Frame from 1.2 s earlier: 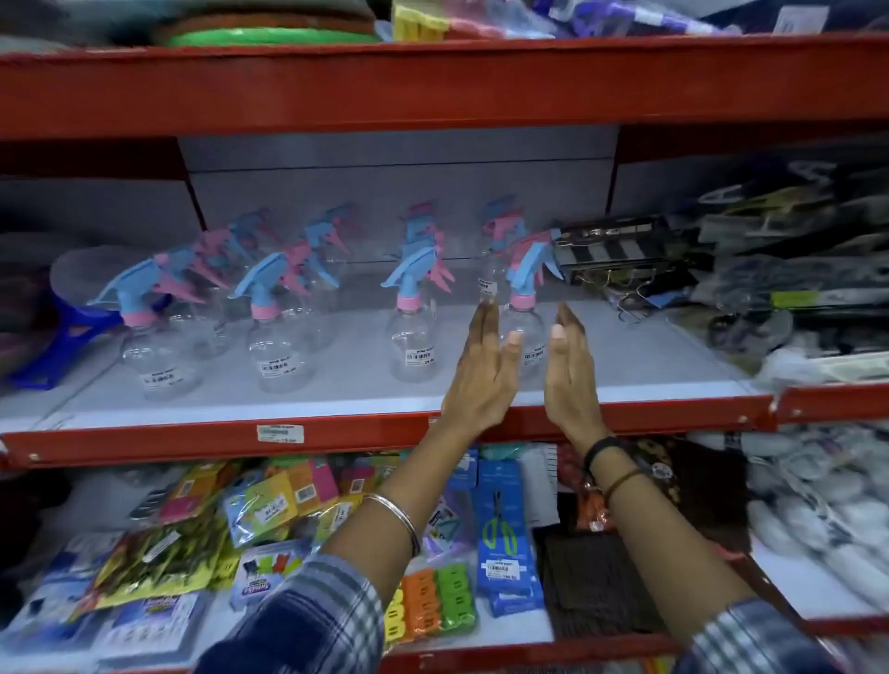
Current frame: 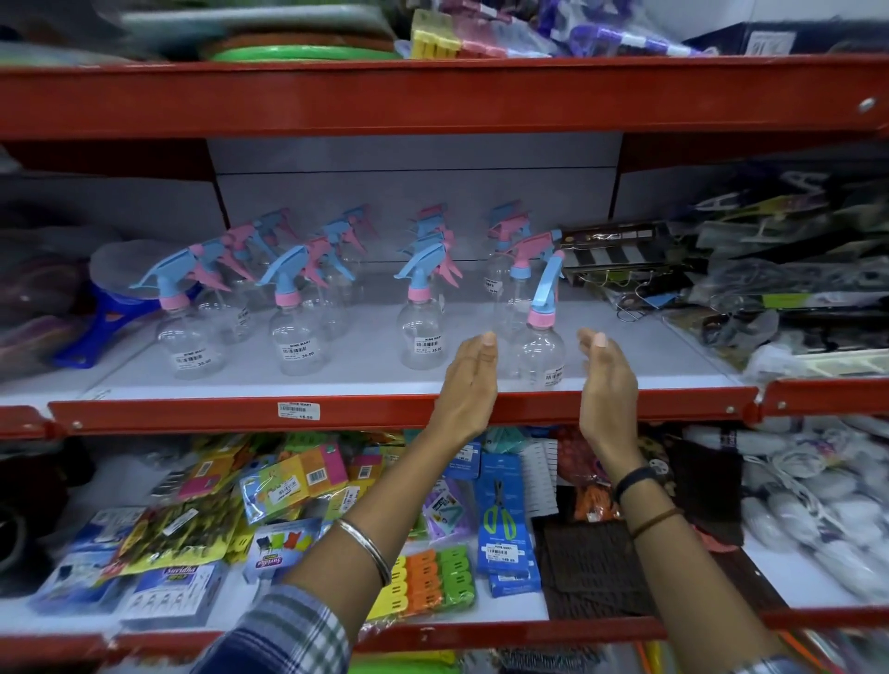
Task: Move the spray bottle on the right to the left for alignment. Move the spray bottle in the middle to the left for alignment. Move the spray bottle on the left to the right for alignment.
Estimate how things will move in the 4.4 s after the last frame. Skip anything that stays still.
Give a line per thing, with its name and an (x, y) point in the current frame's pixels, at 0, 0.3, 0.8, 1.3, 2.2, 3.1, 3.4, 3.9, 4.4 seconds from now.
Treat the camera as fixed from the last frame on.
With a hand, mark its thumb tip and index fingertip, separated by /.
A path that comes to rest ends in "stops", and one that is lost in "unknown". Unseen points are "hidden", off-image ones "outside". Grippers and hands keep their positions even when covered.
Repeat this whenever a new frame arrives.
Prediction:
clear spray bottle with blue and pink trigger: (422, 333) (422, 333) (417, 338) (422, 358) (413, 358) stops
clear spray bottle with blue and pink trigger: (296, 338) (296, 338) (296, 338) (296, 338) (292, 337) (280, 360) stops
clear spray bottle with blue and pink trigger: (189, 341) (189, 341) (189, 341) (189, 341) (189, 341) (189, 341) (189, 341) (185, 353) (162, 364)
left hand: (491, 335)/(493, 328) (386, 298)/(396, 298) (366, 290)/(401, 305) (373, 320)/(413, 329) (225, 298)/(270, 304) (123, 316)/(181, 319) (94, 304)/(133, 311) (55, 306)/(145, 321) (22, 321)/(113, 329)
right hand: (601, 336)/(575, 335) (481, 328)/(460, 307) (454, 301)/(441, 319) (464, 331)/(451, 340) (289, 298)/(305, 305) (236, 342)/(240, 316) (166, 313)/(184, 324) (164, 311)/(189, 323) (147, 325)/(156, 343)

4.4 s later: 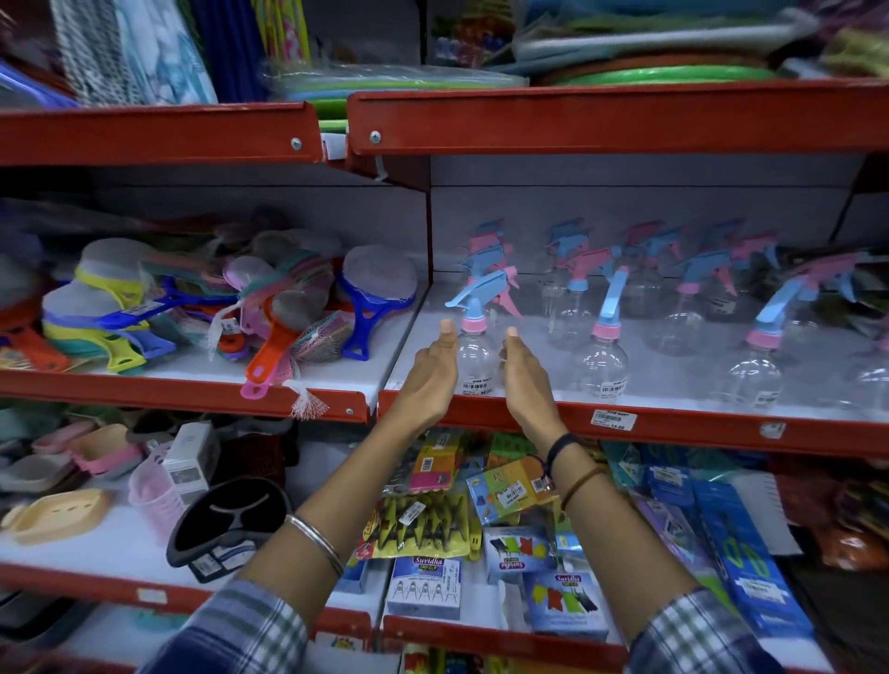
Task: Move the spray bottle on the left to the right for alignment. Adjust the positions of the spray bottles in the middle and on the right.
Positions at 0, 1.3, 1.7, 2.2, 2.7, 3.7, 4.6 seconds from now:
clear spray bottle with blue and pink trigger: (751, 378) (751, 378) (751, 378) (751, 378) (751, 378) (760, 377) (777, 378)
left hand: (448, 317)/(451, 327) (584, 375)/(580, 360) (594, 351)/(577, 347) (591, 334)/(580, 341) (673, 368)/(666, 345) (768, 348)/(721, 354) outside/(874, 370)
right hand: (513, 327)/(487, 343) (659, 322)/(627, 329) (665, 332)/(618, 347) (666, 350)/(626, 375) (817, 370)/(769, 349) (833, 359)/(758, 364) outside/(888, 355)

